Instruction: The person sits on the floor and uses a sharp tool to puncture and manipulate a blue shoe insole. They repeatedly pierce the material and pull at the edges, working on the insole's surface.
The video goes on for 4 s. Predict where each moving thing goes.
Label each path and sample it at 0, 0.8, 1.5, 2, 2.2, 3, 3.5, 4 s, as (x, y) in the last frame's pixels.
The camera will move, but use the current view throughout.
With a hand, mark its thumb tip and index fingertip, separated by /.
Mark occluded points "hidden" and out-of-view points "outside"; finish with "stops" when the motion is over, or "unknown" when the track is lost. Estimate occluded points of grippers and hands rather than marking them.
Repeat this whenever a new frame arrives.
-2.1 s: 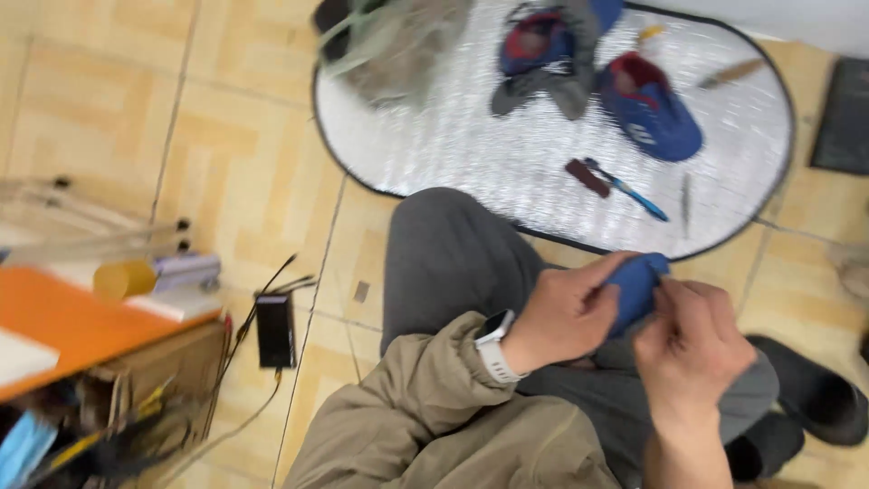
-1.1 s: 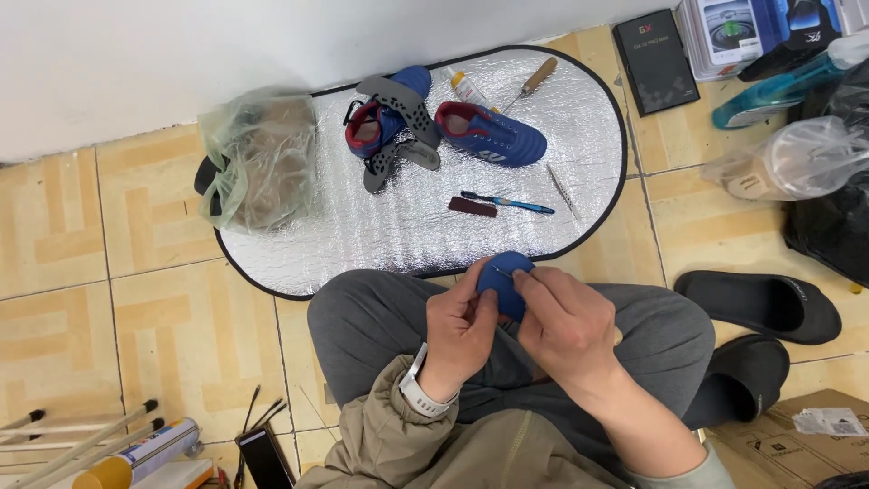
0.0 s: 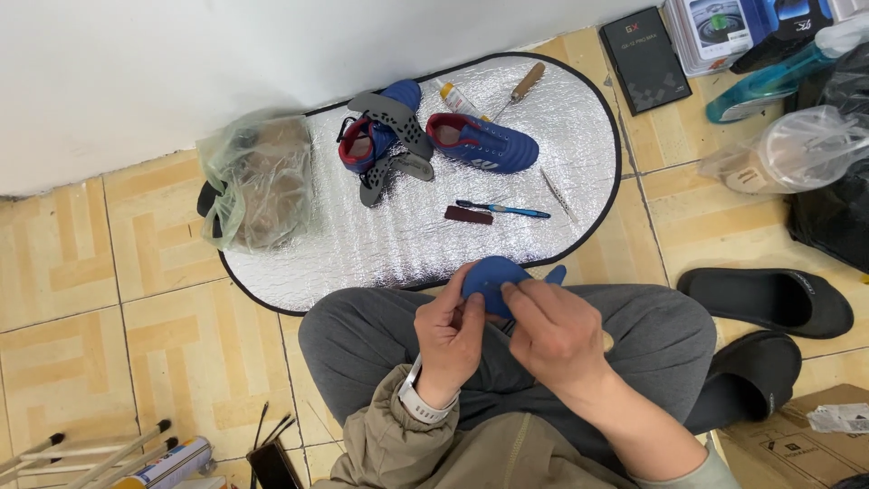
blue shoe insole: (497, 284) (498, 279) (502, 279) (493, 269) (502, 274) (518, 283) (528, 333) (512, 318)
wooden-handled awl: (508, 292) (504, 283) (550, 265) (579, 304) (578, 308) (604, 298) (582, 293) (544, 302)
left hand: (476, 297)/(473, 260) (477, 296)/(471, 261) (460, 296)/(448, 266) (425, 285)/(415, 257) (449, 275)/(413, 242) (412, 264)/(434, 280) (483, 345)/(563, 312) (497, 335)/(537, 314)
right hand: (524, 297)/(496, 290) (519, 286)/(496, 275) (550, 267)/(540, 261) (581, 268)/(579, 268) (577, 278)/(577, 273) (604, 274)/(605, 269) (583, 299)/(579, 293) (571, 315)/(551, 296)

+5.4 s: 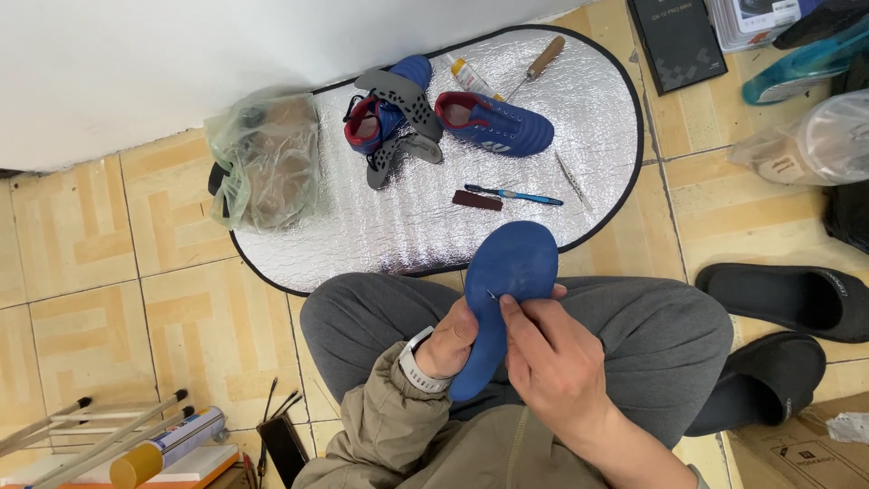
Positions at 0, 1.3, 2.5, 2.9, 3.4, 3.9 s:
left hand: (475, 321)/(542, 273) (463, 310)/(521, 259) (475, 313)/(496, 323) (475, 314)/(496, 320) (478, 315)/(498, 326) (468, 302)/(503, 332)
right hand: (516, 320)/(508, 298) (500, 322)/(491, 310) (509, 317)/(505, 307) (503, 322)/(498, 307) (511, 321)/(505, 306) (522, 319)/(507, 300)

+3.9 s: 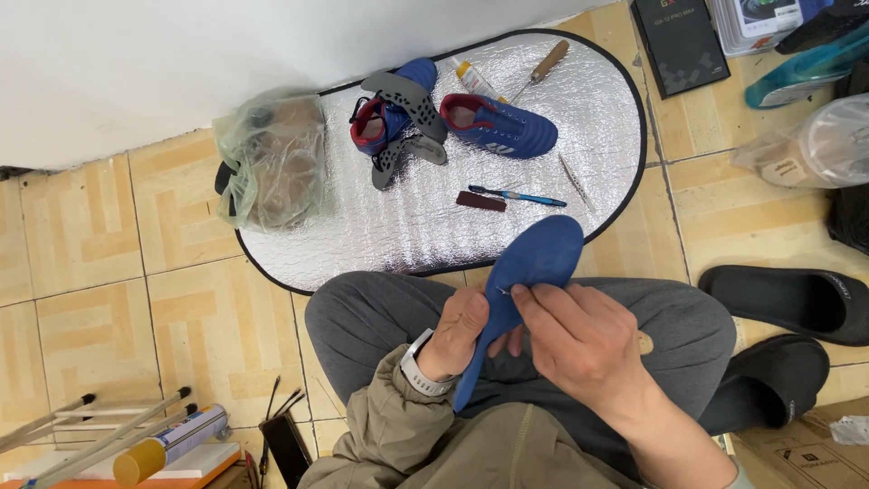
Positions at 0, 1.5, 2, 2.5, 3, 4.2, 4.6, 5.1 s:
blue shoe insole: (513, 288) (488, 288) (475, 285) (475, 289) (471, 288) (465, 292) stops
wooden-handled awl: (519, 295) (529, 285) (516, 287) (510, 289) (499, 292) stops
left hand: (476, 299)/(509, 329) (446, 276)/(486, 301) (489, 294)/(485, 322) (488, 296)/(483, 330) (485, 297)/(481, 326) (488, 302)/(497, 294) (488, 300)/(499, 297) (486, 300)/(494, 308)
right hand: (528, 316)/(514, 297) (528, 297)/(521, 287) (521, 302)/(514, 288) (515, 307)/(508, 290) (508, 308)/(498, 292) stops

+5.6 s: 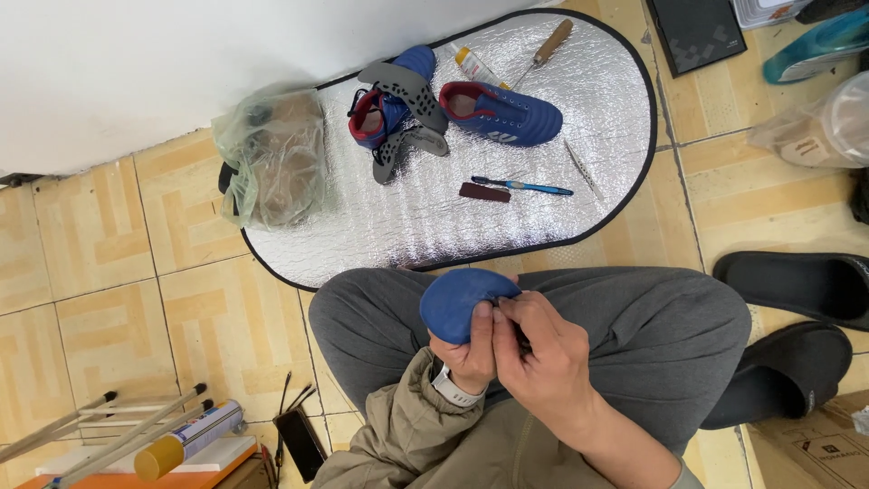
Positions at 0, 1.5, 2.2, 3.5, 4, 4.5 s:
blue shoe insole: (463, 300) (474, 292) (479, 294) (485, 290) stops
wooden-handled awl: (498, 306) (500, 303) (506, 304) (508, 303) (526, 293) (514, 299)
right hand: (502, 315)/(501, 310) (513, 312)/(510, 308) (516, 311)/(512, 308) (518, 311)/(515, 304) (532, 305)/(528, 296) (520, 311)/(519, 304)

